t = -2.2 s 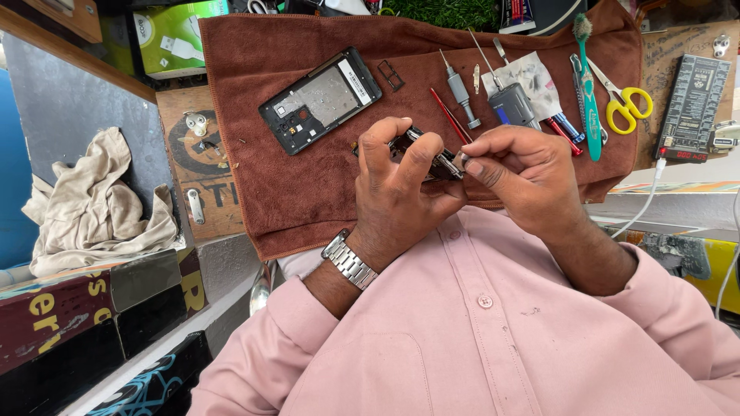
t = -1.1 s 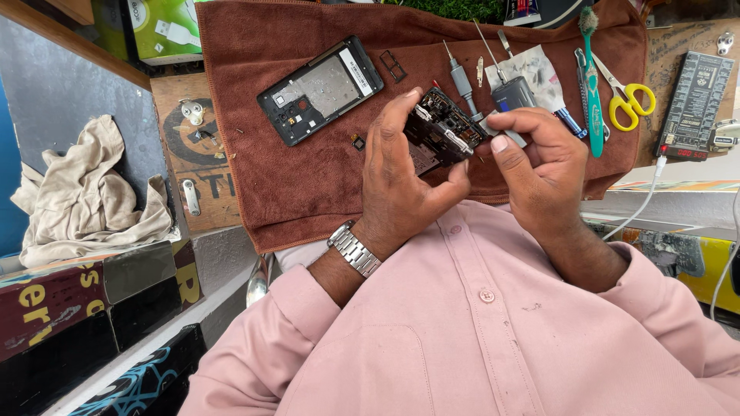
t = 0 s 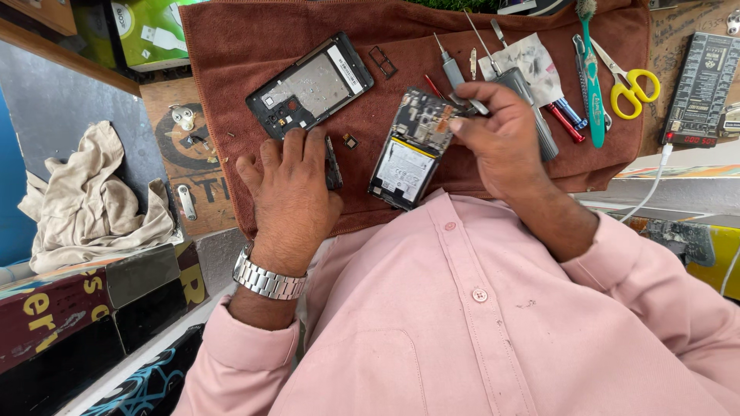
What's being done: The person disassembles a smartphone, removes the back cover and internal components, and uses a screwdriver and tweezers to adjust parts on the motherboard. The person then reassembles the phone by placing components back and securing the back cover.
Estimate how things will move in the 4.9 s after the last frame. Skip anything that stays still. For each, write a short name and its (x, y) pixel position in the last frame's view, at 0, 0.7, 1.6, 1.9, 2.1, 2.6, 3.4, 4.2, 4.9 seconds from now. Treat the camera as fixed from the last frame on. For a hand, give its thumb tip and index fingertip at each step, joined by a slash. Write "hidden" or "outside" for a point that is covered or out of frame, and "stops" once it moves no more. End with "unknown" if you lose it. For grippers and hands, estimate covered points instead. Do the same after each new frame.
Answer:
opened smartphone body with motherboard and battery: (413, 149) (399, 147) (401, 148) (401, 148) (401, 148) (401, 148) (409, 133) stops
black plastic motherboard cover: (331, 165) (333, 165) (314, 166) stops
red tweezers: (435, 88) (435, 88) (435, 88) (435, 88) (435, 88) (455, 104) (492, 145) stops
small L-shaped metal shield: (478, 106) (423, 87) (463, 150) (461, 148) (462, 151) (454, 147) hidden hidden hidden
left hand: (322, 200)/(314, 130) (323, 199)/(316, 135) (334, 195)/(315, 133) (334, 196)/(314, 132) (333, 195)/(313, 132) (343, 195)/(322, 127) (427, 151)/(388, 98) stops
right hand: (456, 119)/(459, 90) (441, 137)/(424, 87) (459, 153)/(456, 144) (457, 155)/(457, 144) (455, 157)/(456, 143) (470, 136)/(476, 118) (454, 143)/(469, 136) stops

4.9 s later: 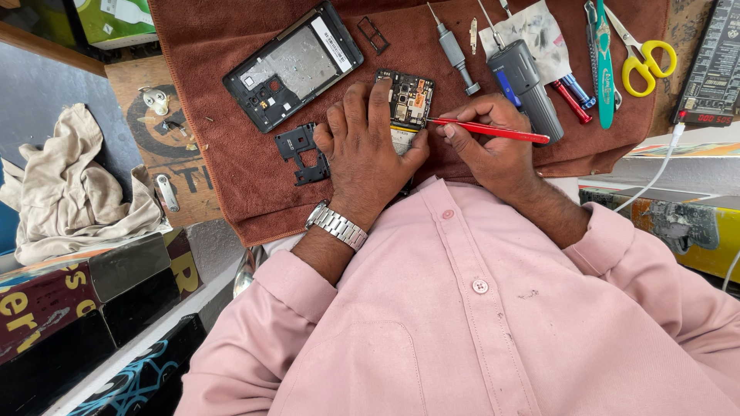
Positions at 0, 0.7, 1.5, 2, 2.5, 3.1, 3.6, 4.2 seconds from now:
left hand: (422, 138)/(382, 83) (423, 137)/(382, 83) (425, 140)/(421, 126) stops

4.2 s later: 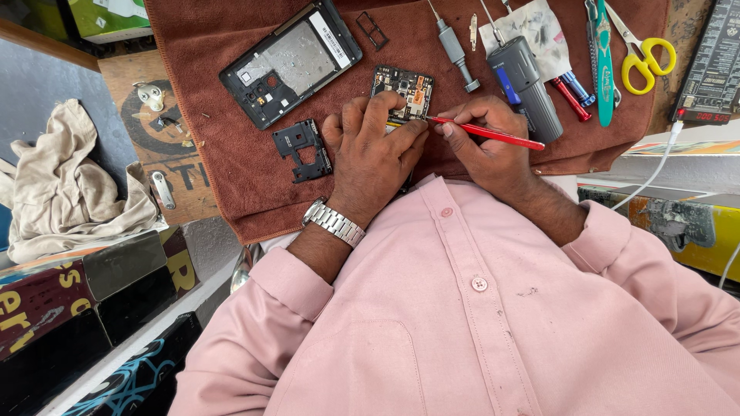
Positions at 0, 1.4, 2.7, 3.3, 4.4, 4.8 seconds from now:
opened smartphone body with motherboard and battery: (401, 106) hidden (403, 106) (406, 104) (415, 113) (432, 154)
red tweezers: (487, 133) (490, 130) (490, 132) (497, 127) (532, 103) (619, 129)
right hand: (446, 124)/(457, 120) (448, 123)/(460, 119) (448, 122)/(460, 119) (454, 119)/(470, 114) (500, 93)/(512, 81) (568, 128)/(584, 112)

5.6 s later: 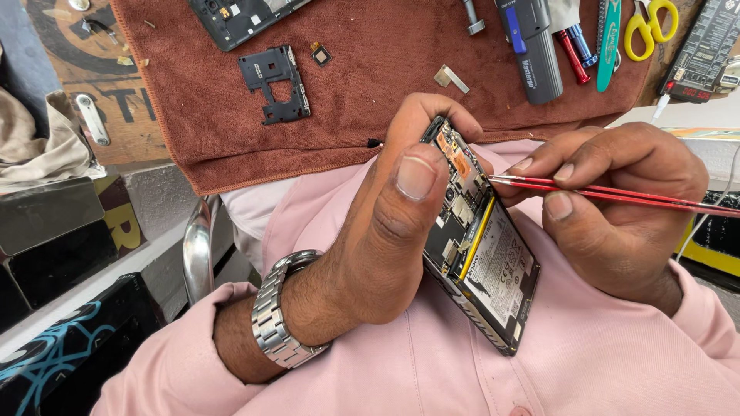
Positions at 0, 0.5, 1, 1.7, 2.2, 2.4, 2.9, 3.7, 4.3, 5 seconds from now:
opened smartphone body with motherboard and battery: (476, 237) (471, 236) (468, 239) (452, 241) (446, 239) (445, 238) (446, 239) (447, 234) (443, 241) (448, 246)
red tweezers: (619, 195) (607, 192) (607, 198) (603, 225) (604, 242) (599, 242) (598, 242) (610, 211) (623, 225) (618, 254)
left hand: (418, 160)/(474, 134) (420, 169)/(462, 148) (441, 164)/(467, 150) (424, 286)/(468, 169) (419, 281)/(460, 163) (420, 280)/(457, 166) (430, 280)/(458, 171) (395, 209)/(449, 151) (377, 214)/(436, 145) (393, 215)/(440, 148)
right hand: (554, 194)/(574, 178) (547, 190)/(564, 182) (552, 193)/(572, 179) (557, 217)/(578, 195) (554, 221)/(580, 209) (545, 220)/(571, 208) (539, 224)/(565, 210) (546, 207)/(566, 188) (535, 219)/(547, 203) (520, 231)/(544, 224)

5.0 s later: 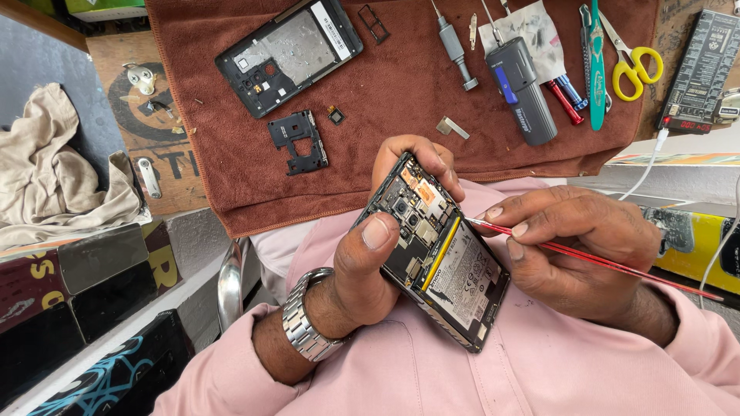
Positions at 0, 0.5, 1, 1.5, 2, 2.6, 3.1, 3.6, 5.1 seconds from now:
opened smartphone body with motherboard and battery: (437, 252) (432, 243) (442, 239) (445, 251) (456, 281) (462, 292) (467, 282) (463, 292) (404, 129)
red tweezers: (590, 258) (601, 269) (613, 282) (615, 258) (589, 244) (593, 214) (598, 201) (581, 200) (473, 100)
left hand: (388, 225)/(430, 166) (379, 221)/(425, 168) (370, 215)/(422, 168) (367, 216)/(427, 167) (374, 222)/(450, 167) (390, 225)/(459, 170) (389, 222)/(456, 170) (432, 270)/(474, 151) (380, 144)/(353, 93)
right hand: (504, 239)/(524, 232) (520, 255)/(535, 247) (538, 266)/(550, 267) (549, 248)/(556, 232) (487, 232)/(470, 223) (487, 238)/(492, 240) (493, 238)/(481, 235) (494, 244)/(493, 241) (469, 143)/(478, 122)

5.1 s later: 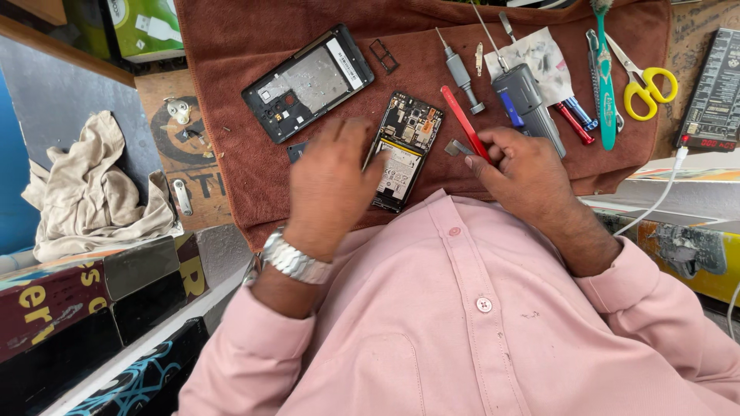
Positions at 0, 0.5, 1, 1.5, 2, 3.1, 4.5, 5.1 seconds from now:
opened smartphone body with motherboard and battery: (401, 151) (409, 141) (409, 141) (408, 143) (414, 151) (423, 172) (420, 161) (420, 166)
black plastic motherboard cover: (296, 153) (326, 166) (421, 158) (465, 125) (464, 122) (438, 148) (425, 151) (423, 163)
red tweezers: (466, 125) (475, 119) (455, 109) stops
left hand: (388, 164)/(364, 121) (327, 196)/(307, 137) (431, 186)/(389, 124) (419, 184)/(388, 108) (422, 159)/(412, 121) (417, 153)/(418, 147) (399, 149)/(415, 137) (434, 171)/(417, 155)
right hand: (470, 162)/(478, 143) (472, 158)/(486, 137) (442, 172)/(437, 151) (488, 139)/(479, 119) (487, 140)/(485, 117) (463, 160)/(469, 131) (450, 161)/(435, 138) (443, 174)/(433, 148)

